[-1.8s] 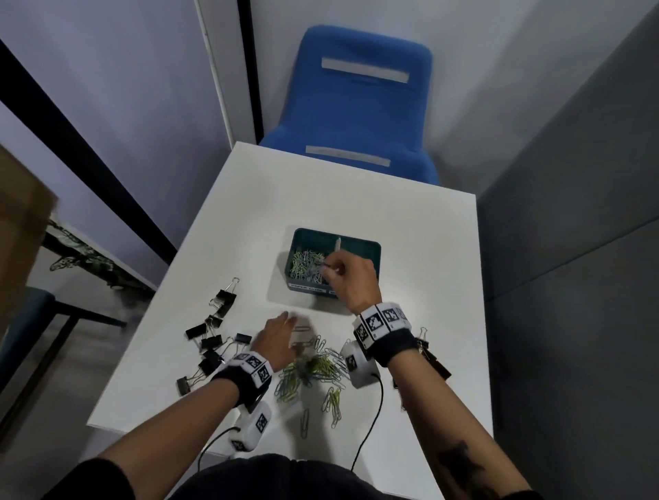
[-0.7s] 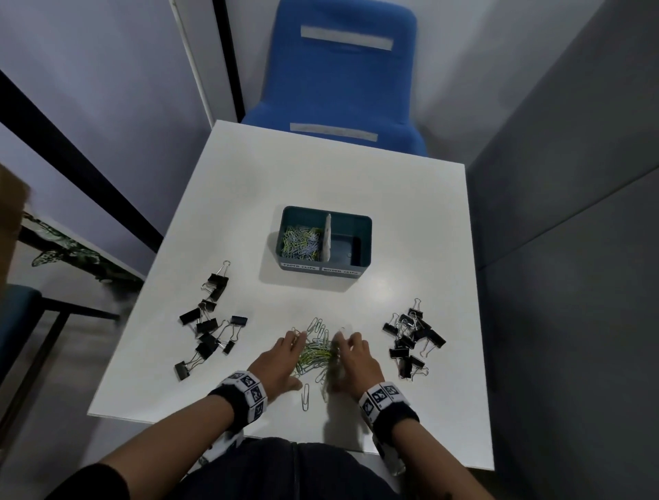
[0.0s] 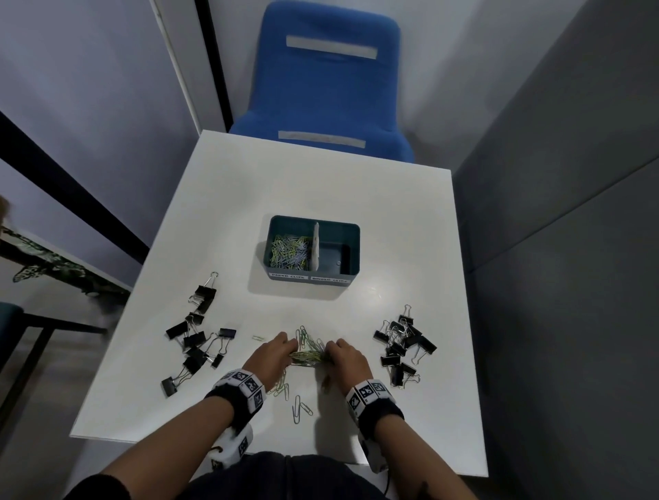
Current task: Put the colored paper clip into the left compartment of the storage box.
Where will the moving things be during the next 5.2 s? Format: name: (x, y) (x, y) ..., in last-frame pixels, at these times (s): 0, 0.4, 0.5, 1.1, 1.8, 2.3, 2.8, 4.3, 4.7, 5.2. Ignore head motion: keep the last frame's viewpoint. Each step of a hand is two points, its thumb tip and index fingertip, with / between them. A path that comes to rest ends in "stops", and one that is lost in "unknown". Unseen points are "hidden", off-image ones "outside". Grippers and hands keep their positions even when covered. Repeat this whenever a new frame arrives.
pile of colored paper clips: (308, 352) (305, 355) (303, 356) (303, 356) (313, 353) (291, 365) (298, 364) (299, 357) (304, 348) (299, 353)
small bunch of colored paper clips: hidden (340, 359) (341, 360) (313, 275) hidden hidden hidden hidden hidden hidden
small bunch of colored paper clips: hidden hidden hidden hidden hidden hidden hidden hidden (290, 349) (289, 263)
small bunch of colored paper clips: hidden hidden hidden hidden hidden hidden hidden hidden (319, 353) (335, 345)
left hand: (286, 360)/(292, 354) (288, 341)/(289, 344) (290, 325)/(291, 330) (267, 291)/(272, 290) (299, 386)/(302, 344) (270, 363)/(254, 331) (283, 397)/(290, 362) (294, 370)/(296, 344) (289, 355)/(286, 348) (291, 272)/(290, 267)
right hand: (329, 359)/(328, 354) (332, 363)/(336, 363) (334, 363)/(339, 364) (314, 286)/(317, 286) (325, 353)/(334, 330) (309, 388)/(312, 348) (308, 391)/(312, 346) (305, 368)/(307, 352) (322, 364)/(320, 357) (331, 356)/(327, 351)

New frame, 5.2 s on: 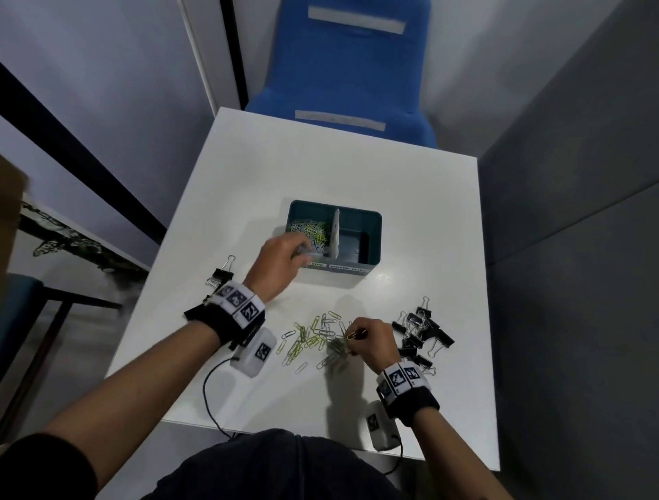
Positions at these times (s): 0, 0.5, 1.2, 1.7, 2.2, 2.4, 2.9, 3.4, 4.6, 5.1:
pile of colored paper clips: (317, 339) (317, 339) (325, 340) (326, 350) (322, 350) (322, 345) (318, 349) (321, 353) stops
small bunch of colored paper clips: (352, 335) (324, 233) hidden hidden hidden hidden hidden hidden hidden hidden
small bunch of colored paper clips: hidden hidden hidden hidden hidden hidden (309, 332) (317, 235) hidden hidden
left hand: (312, 260)/(312, 255) (298, 280)/(300, 275) (310, 365)/(311, 339) (314, 360)/(319, 322) (315, 367)/(320, 334) (309, 354)/(317, 340) (306, 336)/(303, 334) (322, 241)/(317, 242) (300, 364)/(305, 333) (309, 373)/(316, 327)
right hand: (348, 346)/(345, 340) (324, 241)/(319, 235) (338, 331)/(341, 313) (338, 357)/(348, 328) (329, 364)/(328, 343) (329, 352)/(329, 344) (339, 343)/(339, 341) (349, 343)/(347, 341) (348, 369)/(344, 347) (339, 373)/(335, 345)

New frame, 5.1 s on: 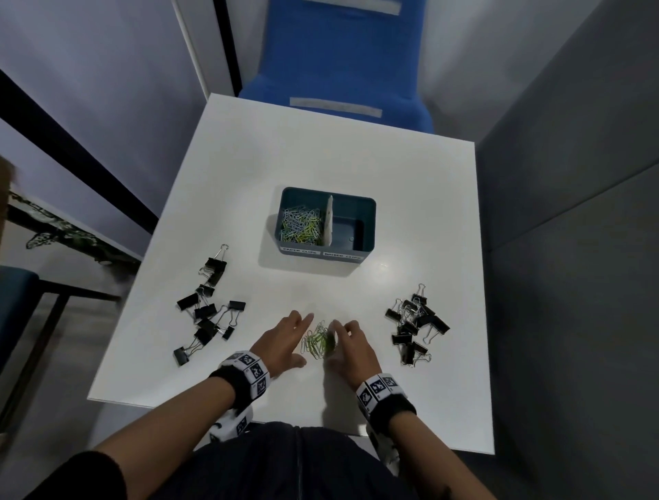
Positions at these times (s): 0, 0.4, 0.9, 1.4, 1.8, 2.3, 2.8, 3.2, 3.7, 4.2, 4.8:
left hand: (303, 361)/(310, 315) (308, 359)/(312, 346) (308, 331)/(307, 330) (303, 213)/(299, 200) (281, 297)/(288, 291) (294, 362)/(300, 328) (312, 366)/(313, 320) (285, 381)/(308, 361) (309, 340)/(311, 340) (301, 219)/(302, 210) (286, 321)/(294, 316)
right hand: (334, 360)/(330, 333) (325, 356)/(324, 348) (338, 342)/(335, 336) (337, 310)/(336, 305) (307, 215)/(314, 204) (343, 362)/(342, 332) (325, 370)/(331, 337) (324, 371)/(323, 364) (336, 342)/(336, 344) (345, 333)/(342, 326) (322, 223)/(323, 204)

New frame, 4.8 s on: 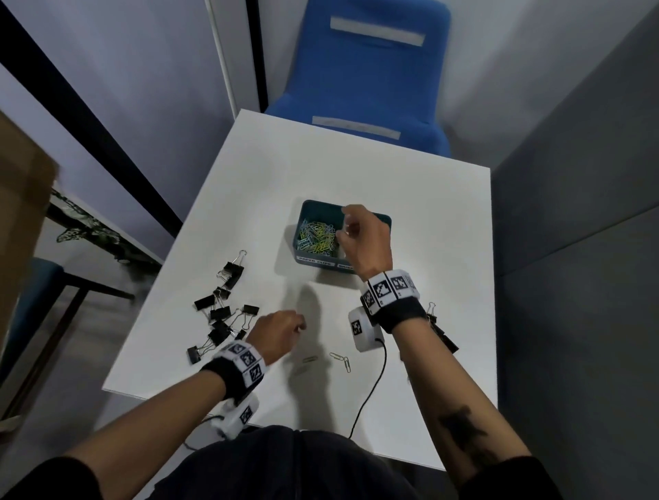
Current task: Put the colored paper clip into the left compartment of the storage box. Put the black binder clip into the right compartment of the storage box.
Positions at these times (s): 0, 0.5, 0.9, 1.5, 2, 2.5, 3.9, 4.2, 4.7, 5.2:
pile of colored paper clips: (329, 361) (338, 358) (338, 361) (329, 356) (324, 363) (342, 305) hidden hidden hidden hidden
bunch of black binder clips: (220, 312) (220, 312) (220, 312) (220, 312) (220, 312) (220, 312) (255, 309) (264, 316) (253, 325) (293, 317)
bunch of black binder clips: (441, 332) (441, 332) (441, 332) (441, 332) (441, 332) (441, 332) (387, 313) (346, 314) (343, 318) (335, 312)
left hand: (298, 328)/(305, 324) (293, 389)/(306, 365) (285, 388)/(297, 378) (308, 355)/(305, 353) (321, 260)/(321, 264) (307, 238)/(305, 238) (301, 334)/(302, 291) (297, 334)/(292, 293) (242, 367)/(225, 299) (280, 357)/(300, 298)
right hand: (341, 235)/(342, 217) (355, 371)/(351, 367) (347, 371)/(343, 369) (334, 357)/(333, 354) (331, 368)/(330, 364) (340, 318)/(340, 310) (353, 328)/(370, 297) (341, 321)/(358, 295) (364, 360)/(407, 328) (324, 347)/(338, 299)

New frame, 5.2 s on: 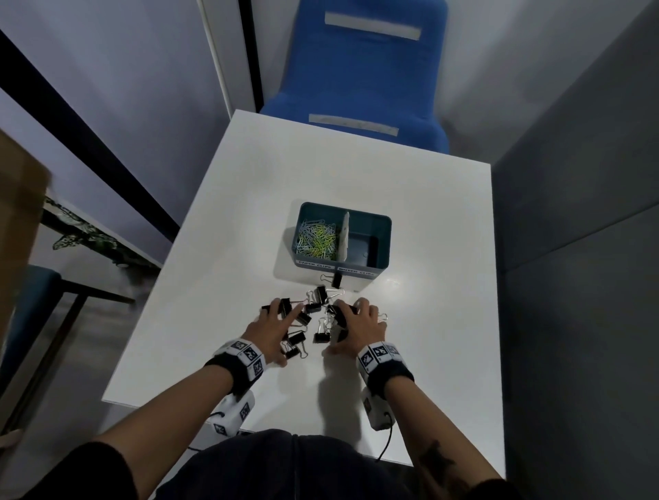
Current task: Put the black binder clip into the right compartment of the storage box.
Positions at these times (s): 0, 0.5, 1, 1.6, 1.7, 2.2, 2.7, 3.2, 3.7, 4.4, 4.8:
bunch of black binder clips: (293, 324) (319, 336) (326, 335) (319, 333) (319, 333) (325, 315) (332, 327) (332, 327) (340, 332) (331, 329) (331, 320)
bunch of black binder clips: (336, 315) (344, 322) (352, 337) (337, 334) (336, 334) (348, 335) (355, 346) (355, 346) (362, 344) (350, 335) (350, 331)
black binder clips: hidden hidden hidden hidden hidden (320, 314) (368, 251) (360, 252) stops
left hand: (282, 363)/(300, 302) (328, 333)/(322, 297) (338, 348)/(341, 305) (310, 366)/(325, 304) (311, 358)/(325, 309) (321, 328)/(321, 313) (365, 256)/(361, 258) (331, 286)/(330, 284) (351, 334)/(349, 301) (314, 350)/(338, 306) (315, 327)/(322, 306)
right hand: (326, 351)/(339, 303) (336, 341)/(357, 308) (365, 361)/(368, 329) (341, 364)/(332, 311) (339, 356)/(332, 313) (355, 336)/(351, 318) (373, 331)/(371, 327) (372, 228)/(373, 229) (361, 347)/(381, 316) (340, 368)/(348, 315) (352, 341)/(349, 320)

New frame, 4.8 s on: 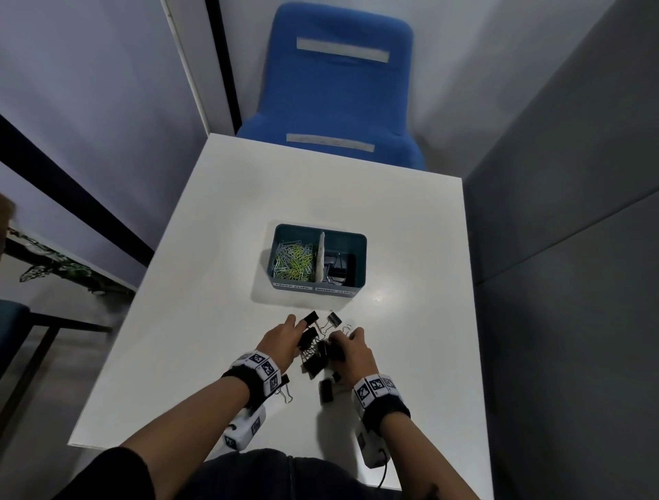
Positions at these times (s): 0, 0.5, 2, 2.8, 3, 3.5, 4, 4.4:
bunch of black binder clips: (329, 353) (330, 373) (331, 361) (331, 378) (331, 378) (331, 378) (324, 363) (334, 363)
black binder clip: (335, 350) (364, 351) hidden hidden hidden hidden hidden hidden
black binder clip: hidden hidden (345, 346) (366, 339) (370, 280) hidden hidden hidden
left hand: (294, 351)/(301, 328) (329, 296)/(328, 287) (294, 378)/(296, 341) (348, 265)/(349, 251) (327, 289)/(329, 292) (288, 407)/(288, 335) (296, 374)/(301, 343) (294, 364)/(300, 349)
right hand: (332, 362)/(329, 342) (355, 358)/(353, 350) (336, 382)/(335, 351) (362, 343)/(360, 337) (362, 285)/(362, 277) (329, 351)/(338, 307) (326, 393)/(319, 337) (334, 370)/(336, 360)

